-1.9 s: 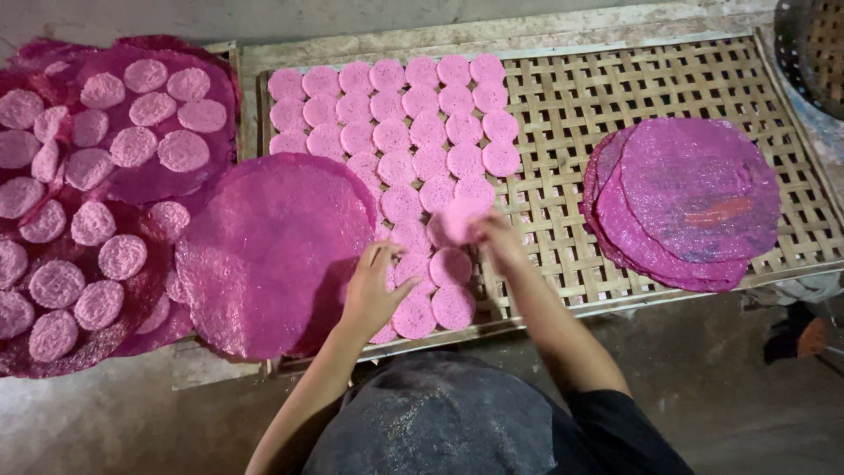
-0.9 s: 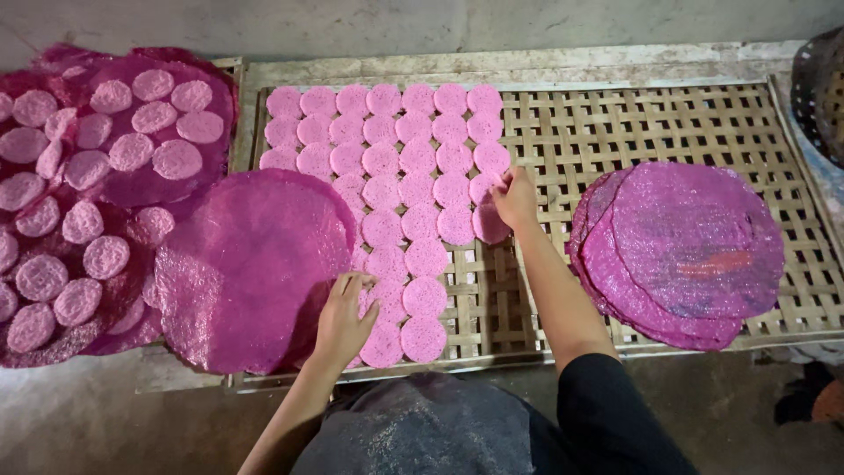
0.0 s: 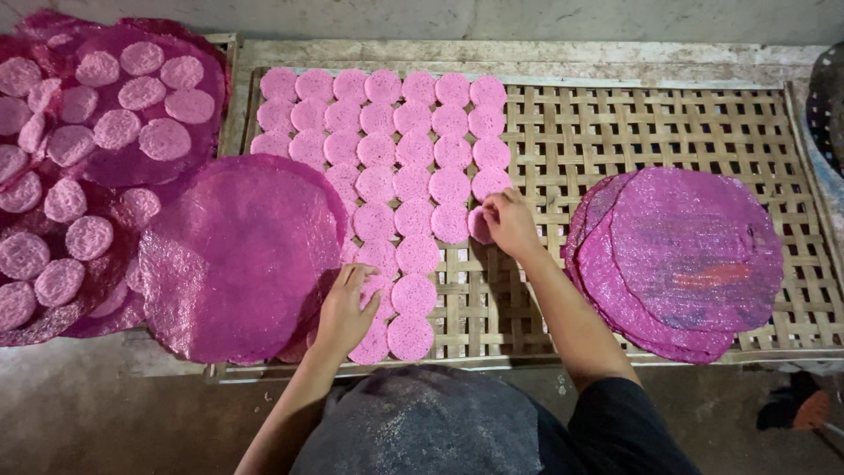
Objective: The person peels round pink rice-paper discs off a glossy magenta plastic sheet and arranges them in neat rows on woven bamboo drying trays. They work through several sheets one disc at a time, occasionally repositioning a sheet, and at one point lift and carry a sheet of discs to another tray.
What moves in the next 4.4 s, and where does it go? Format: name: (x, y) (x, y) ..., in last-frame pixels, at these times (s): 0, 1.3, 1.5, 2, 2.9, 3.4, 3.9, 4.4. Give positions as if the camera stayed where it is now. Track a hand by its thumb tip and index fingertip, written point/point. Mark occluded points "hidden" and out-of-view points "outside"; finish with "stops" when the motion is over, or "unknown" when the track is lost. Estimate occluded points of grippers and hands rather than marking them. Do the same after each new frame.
round magenta plastic sheet: (244, 257) (244, 257) (240, 255) (492, 154) (669, 258) stops
pink rice-paper disc: hidden hidden hidden (275, 194) (382, 246) (455, 257) stops
pink rice-paper disc: hidden hidden hidden (317, 222) (317, 222) (317, 222) (415, 274) (459, 296)
left hand: (379, 294)/(376, 271) (318, 287)/(308, 269) (296, 299)/(283, 280) (270, 285)/(262, 268) (385, 243)/(380, 223) (315, 219)/(302, 193) (401, 281)/(392, 258) (303, 271)/(295, 248)
right hand: (487, 213)/(484, 203) (482, 162)/(475, 146) (329, 216)/(338, 198) (590, 173)/(593, 168) (432, 232)/(417, 233) (462, 253)/(470, 233) (448, 259)/(432, 256) (465, 294)/(471, 274)

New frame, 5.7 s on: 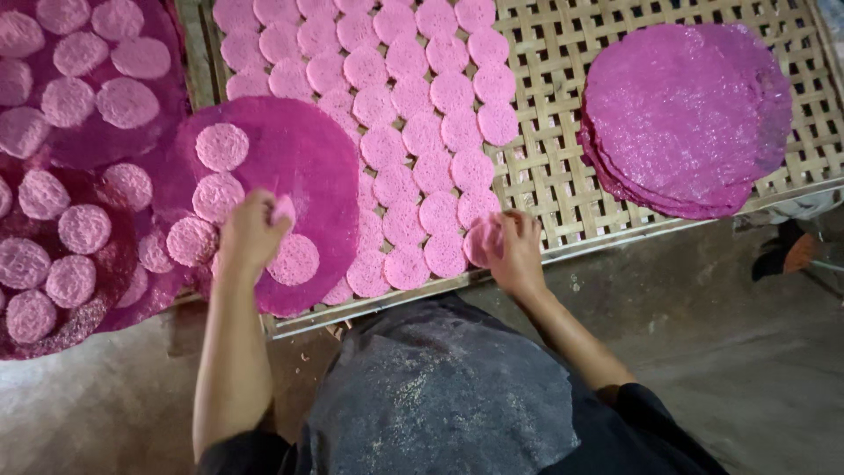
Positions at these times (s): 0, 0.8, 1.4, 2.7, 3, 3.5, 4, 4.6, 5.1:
round magenta plastic sheet: (260, 205) (260, 205) (260, 205) (260, 205) (260, 205) (253, 209) (252, 205) (406, 183) (408, 189)
pink rice-paper disc: (281, 211) (508, 158) (501, 159) (501, 159) (501, 159) (501, 159) (501, 159) hidden hidden
pink rice-paper disc: (293, 259) (293, 259) (392, 250) (503, 197) (503, 197) (503, 197) (503, 197) hidden hidden
pink rice-paper disc: (235, 263) (235, 263) (235, 263) (509, 233) stops
pink rice-paper disc: (222, 146) (222, 146) (222, 146) (222, 146) (222, 146) (214, 152) (205, 149) (364, 116) outside
pink rice-paper disc: (218, 197) (218, 197) (218, 197) (218, 197) (218, 197) (213, 202) (204, 199) (360, 171) (362, 179)
left hand: (290, 221)/(281, 212) (275, 262)/(265, 245) (384, 258)/(368, 237) (368, 223)/(351, 197) (341, 207)/(329, 190) (346, 199)/(310, 172) (304, 174)/(299, 174) (362, 189)/(342, 167) (361, 193)/(334, 182)
right hand: (486, 238)/(494, 215) (509, 158)/(516, 137) (417, 228)/(403, 238) (512, 227)/(504, 219) (510, 240)/(516, 219) (521, 226)/(536, 199) (504, 166)/(504, 143) (386, 148)/(375, 132) outside

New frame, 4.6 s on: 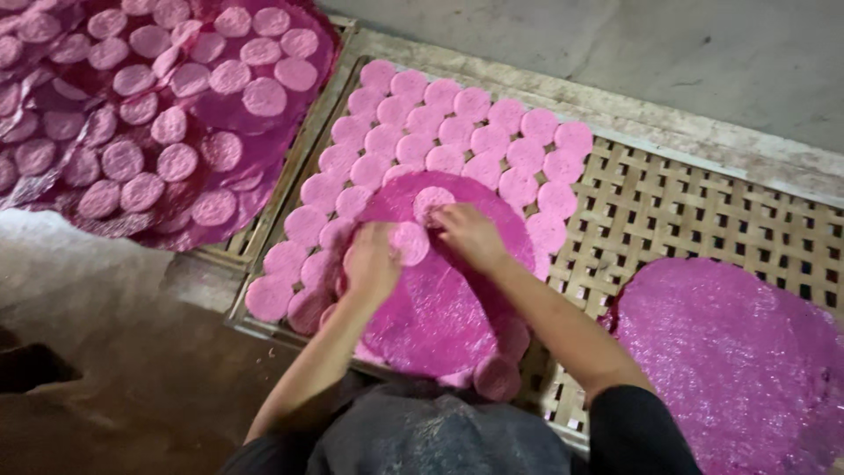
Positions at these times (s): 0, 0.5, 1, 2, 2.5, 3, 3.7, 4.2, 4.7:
round magenta plastic sheet: (438, 274) (438, 280) (438, 280) (438, 280) (443, 277) (440, 275) (438, 275) (542, 282) (740, 336)
pink rice-paper disc: (433, 205) (578, 148) (608, 148) (614, 146) stops
pink rice-paper disc: (406, 243) (406, 249) (419, 243) (597, 177) stops
pink rice-paper disc: hidden hidden (354, 262) (370, 267) (461, 292) (462, 290) (589, 205) (585, 205) (579, 205)
left hand: (400, 257)/(394, 231) (399, 259)/(383, 238) (417, 241)/(415, 240) (360, 271)/(352, 258) (446, 293)/(436, 263) (374, 282)/(354, 244) (361, 271)/(349, 242) (517, 327)/(506, 267) (386, 285)/(380, 258)
right hand: (439, 237)/(437, 220) (603, 139)/(601, 136) (610, 131)/(624, 126) (608, 170)/(622, 155) (497, 260)/(487, 253) (462, 301)/(470, 275) (601, 195)/(610, 184) (595, 291)/(591, 287) (768, 361)/(831, 363)

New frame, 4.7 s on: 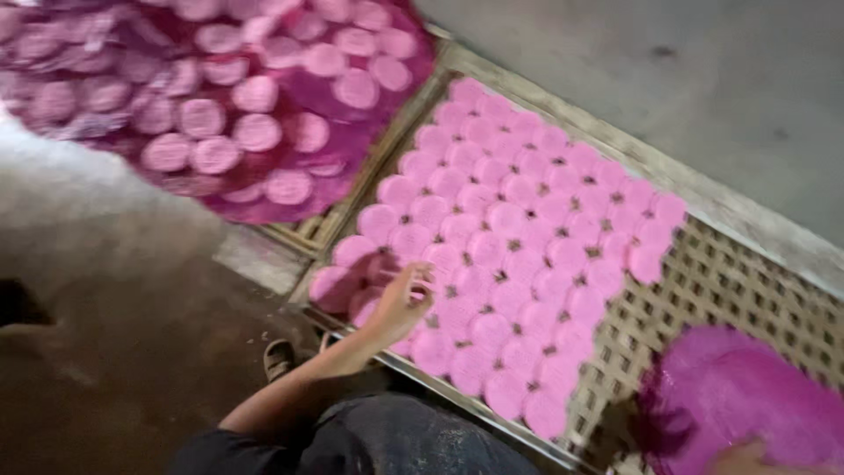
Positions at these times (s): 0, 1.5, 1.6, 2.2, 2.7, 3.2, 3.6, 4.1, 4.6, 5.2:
left hand: (432, 298)/(432, 270) outside outside outside outside outside outside outside outside outside
right hand: (779, 439)/(841, 453) outside outside outside outside outside outside outside outside unknown

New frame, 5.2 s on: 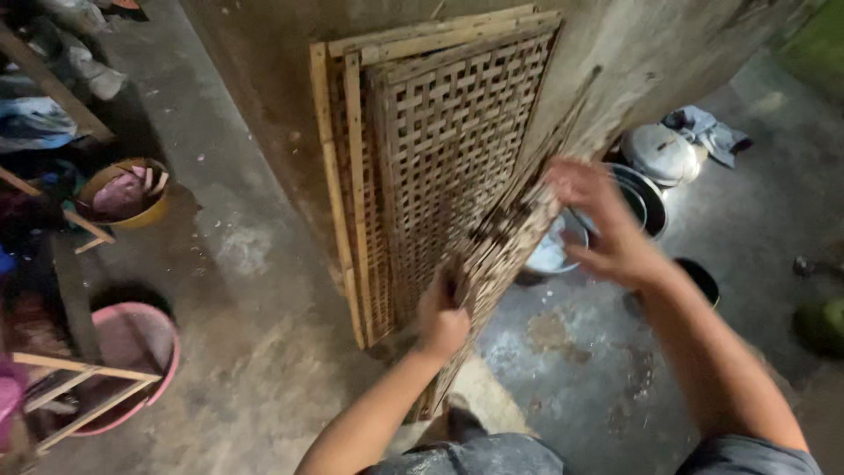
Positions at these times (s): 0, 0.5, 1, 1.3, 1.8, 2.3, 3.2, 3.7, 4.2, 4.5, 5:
woven bamboo tray: (527, 251) (513, 229) (476, 165) (435, 174) hidden hidden hidden hidden hidden hidden hidden
woven bamboo tray: (501, 237) (491, 209) (437, 143) hidden hidden hidden hidden hidden hidden hidden hidden
left hand: (466, 285)/(456, 260) (445, 256)/(424, 241) (378, 183)/(335, 157) (262, 360)/(232, 349) (74, 412)/(54, 408) outside outside outside outside outside outside
right hand: (558, 240)/(550, 173) (545, 132)/(530, 112) (511, 88)/(508, 72) (426, 119)/(446, 78) (136, 301)/(118, 285) outside outside outside outside outside outside

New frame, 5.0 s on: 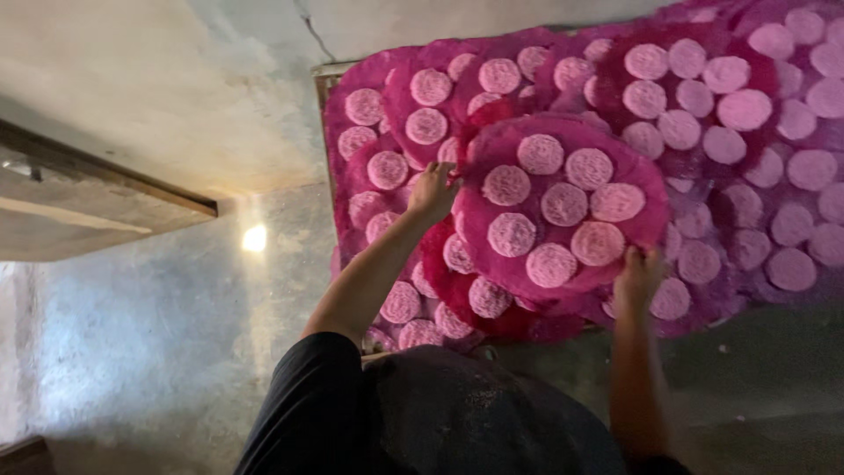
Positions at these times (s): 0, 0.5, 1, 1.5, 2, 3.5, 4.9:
magenta plastic sheet with pink discs: (559, 205) (553, 203) (555, 207) (555, 209) (804, 275) outside outside
pink rice-paper disc: (588, 169) (591, 158) (592, 161) (594, 163) outside outside outside
left hand: (465, 173)/(455, 155) (482, 181)/(461, 159) (497, 175)/(489, 164) (489, 190)/(477, 180) (763, 220)/(763, 200) outside outside
right hand: (631, 237)/(637, 233) (617, 211)/(652, 204) (637, 207)/(655, 203) (641, 214)/(642, 210) outside outside outside

